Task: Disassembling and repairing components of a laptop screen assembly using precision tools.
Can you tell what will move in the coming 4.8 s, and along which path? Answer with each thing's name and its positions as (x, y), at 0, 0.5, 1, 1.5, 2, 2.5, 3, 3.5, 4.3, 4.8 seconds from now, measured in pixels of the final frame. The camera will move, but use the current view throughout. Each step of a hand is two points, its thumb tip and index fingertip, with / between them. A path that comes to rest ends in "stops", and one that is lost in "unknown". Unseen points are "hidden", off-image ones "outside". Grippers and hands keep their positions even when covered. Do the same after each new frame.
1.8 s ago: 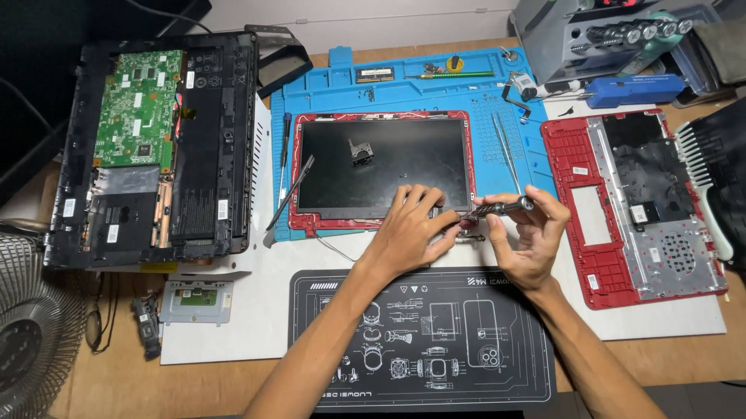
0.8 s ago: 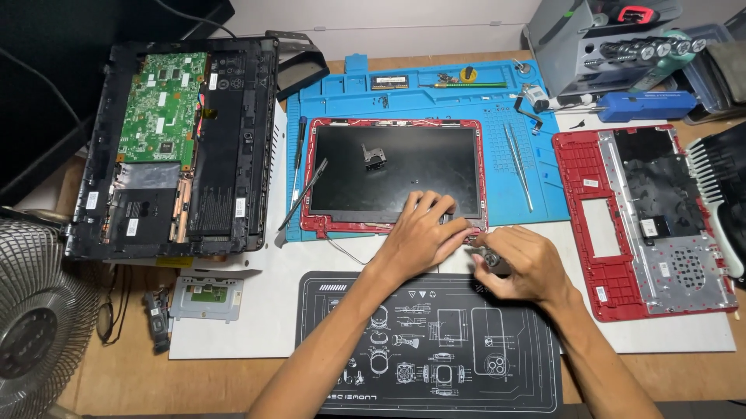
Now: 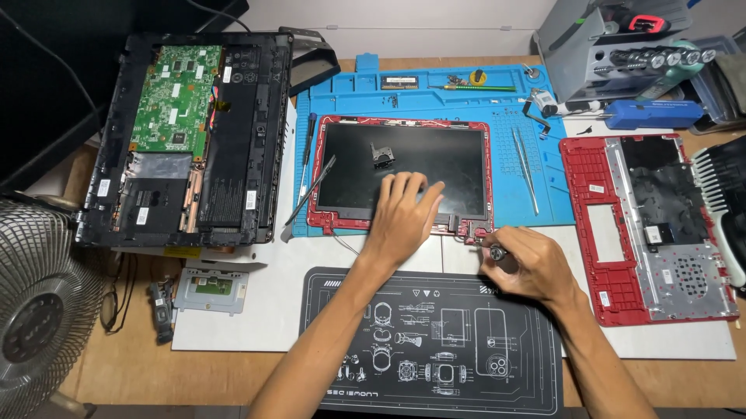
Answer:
black and silver precision screwdriver: (495, 251) (502, 250) (504, 253) (506, 257) (460, 277) (313, 312) (257, 319) (348, 190) (238, 323) (248, 316)
metal laptop hinge: (479, 234) (481, 232) (482, 229) (481, 225) (445, 222) (330, 256) (271, 267) (263, 265) stops
metal laptop hinge: (382, 155) (382, 155) (382, 155) (382, 155) (382, 155) (382, 155) (382, 155) (384, 156) (280, 283) (259, 293)
left hand: (438, 198)/(440, 188) (421, 191)/(428, 176) (422, 193)/(427, 174) (424, 194)/(428, 176) (403, 234)/(412, 216) (316, 291)/(320, 276) (270, 301)/(273, 287) (274, 298)/(276, 280) (267, 305)/(248, 288) (235, 314)/(225, 303)
right hand: (481, 256)/(486, 249) (486, 249)/(487, 243) (488, 246)/(489, 242) (492, 242)/(490, 238) (470, 245)/(457, 245) (362, 274)/(349, 275) (302, 285)/(298, 284) (413, 177)/(387, 158) (308, 280)/(287, 280) (268, 289)/(259, 284)

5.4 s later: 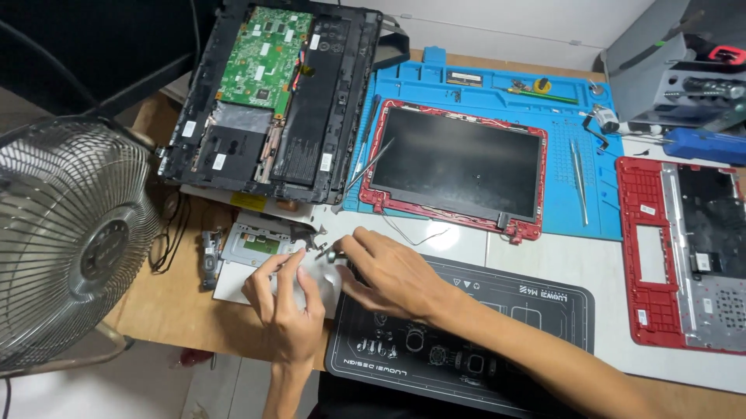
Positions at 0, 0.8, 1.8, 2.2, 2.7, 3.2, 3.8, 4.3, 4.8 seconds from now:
black and silver precision screwdriver: (342, 260) (615, 156) (593, 139) stops
silver tweezers: (578, 180) (578, 180) (574, 158) (574, 151) (511, 171) (506, 173) (501, 176) (497, 172) (582, 137)
left hand: (295, 267)/(301, 253) (467, 175)/(471, 163) (463, 186)/(468, 172) stops
right hand: (340, 271)/(349, 258) (549, 168)/(561, 161) (580, 176)/(587, 162) (588, 171)/(580, 160) (533, 182)/(522, 171) (535, 186)/(522, 178) (536, 187)/(522, 180) (528, 183)/(513, 176) (592, 157)/(590, 145)

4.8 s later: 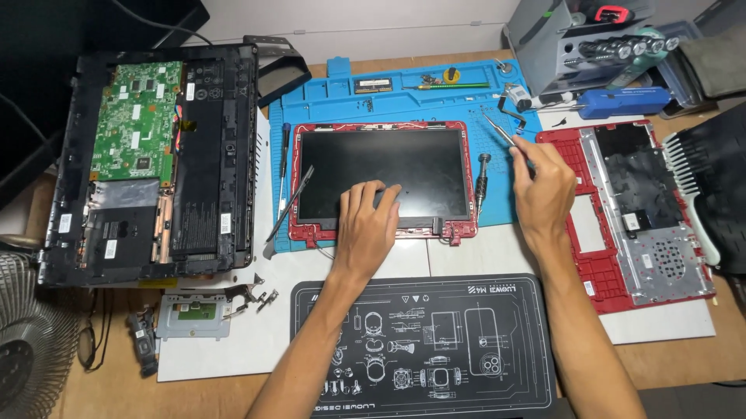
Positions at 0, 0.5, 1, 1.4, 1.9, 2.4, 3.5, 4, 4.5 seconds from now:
silver tweezers: (502, 134) (500, 131) (481, 135) (450, 155) (435, 164) (413, 183) (412, 182) (515, 133) (507, 132)
left hand: (394, 205)/(399, 190) (393, 205)/(399, 190) (392, 206)/(400, 191) (392, 206)/(400, 190) (396, 203)/(394, 205) (382, 187)/(387, 186) (376, 181)/(383, 180) (384, 190)/(388, 189) (390, 195)/(394, 194)
right hand: (516, 152)/(512, 139) (518, 155)/(512, 138) (501, 159)/(497, 140) (476, 174)/(467, 156) (465, 179)/(454, 166) (451, 191)/(437, 184) (448, 192)/(434, 184) (527, 152)/(525, 140) (522, 150)/(520, 140)

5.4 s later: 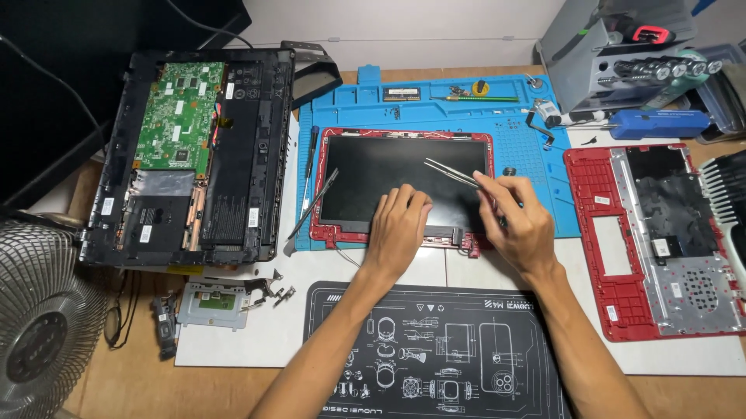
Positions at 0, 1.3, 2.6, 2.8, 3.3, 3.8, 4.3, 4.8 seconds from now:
silver tweezers: (453, 173) (430, 196) (430, 198) (431, 198) (431, 198) (436, 193) (548, 151) (536, 150)
left hand: (429, 206)/(430, 208) (397, 190)/(405, 190) (400, 191)/(407, 190) (400, 191)/(407, 190) (401, 192)/(406, 190) (398, 189)/(409, 187) stops
right hand: (485, 194)/(476, 178) (464, 209)/(451, 200) (463, 211)/(451, 200) (463, 212)/(453, 201) (462, 210)/(452, 201) (466, 207)/(456, 198) (556, 168)/(554, 158) (548, 165)/(547, 158)

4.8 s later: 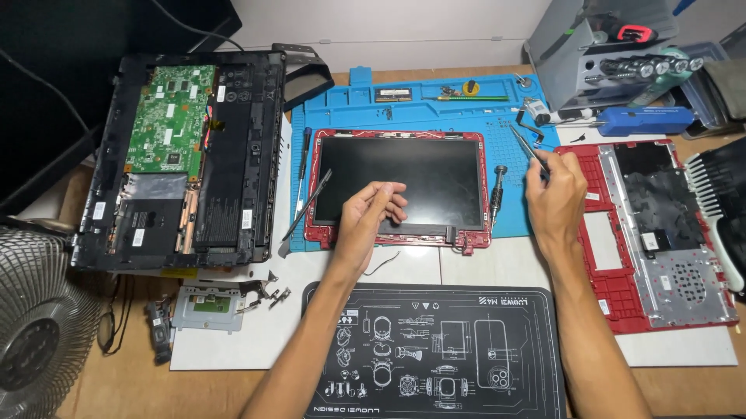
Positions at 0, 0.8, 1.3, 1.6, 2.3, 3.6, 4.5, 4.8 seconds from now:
black and silver precision screwdriver: (497, 193) (497, 193) (490, 192) (492, 191) (491, 170) (520, 187) (515, 191) (506, 203)
silver tweezers: (527, 148) (520, 171) (519, 162) stops
left hand: (389, 186)/(405, 188) (394, 188)/(406, 188) (422, 210)/(423, 203) (425, 212)/(424, 207) (426, 214)/(426, 208) (428, 218)/(427, 214) stops
right hand: (539, 163)/(538, 156) (529, 185)/(537, 186) (477, 191)/(492, 181) (492, 195)/(501, 174) (497, 180)/(497, 162) (512, 191)/(546, 170) (500, 196)/(526, 172) (489, 202)/(520, 189)

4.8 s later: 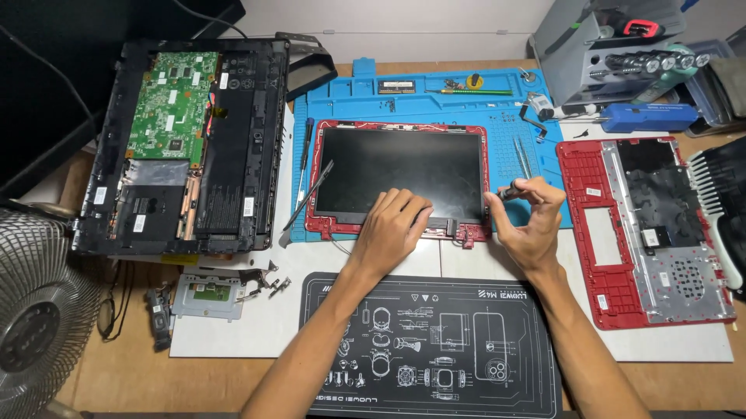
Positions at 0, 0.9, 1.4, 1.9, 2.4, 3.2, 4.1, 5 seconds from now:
right hand: (490, 196)/(521, 183) (494, 192)/(520, 182) (515, 189)/(523, 189) (506, 190)/(519, 189) (505, 188)/(518, 186) (508, 190)/(519, 186) (502, 190)/(515, 187) (496, 192)/(515, 180)

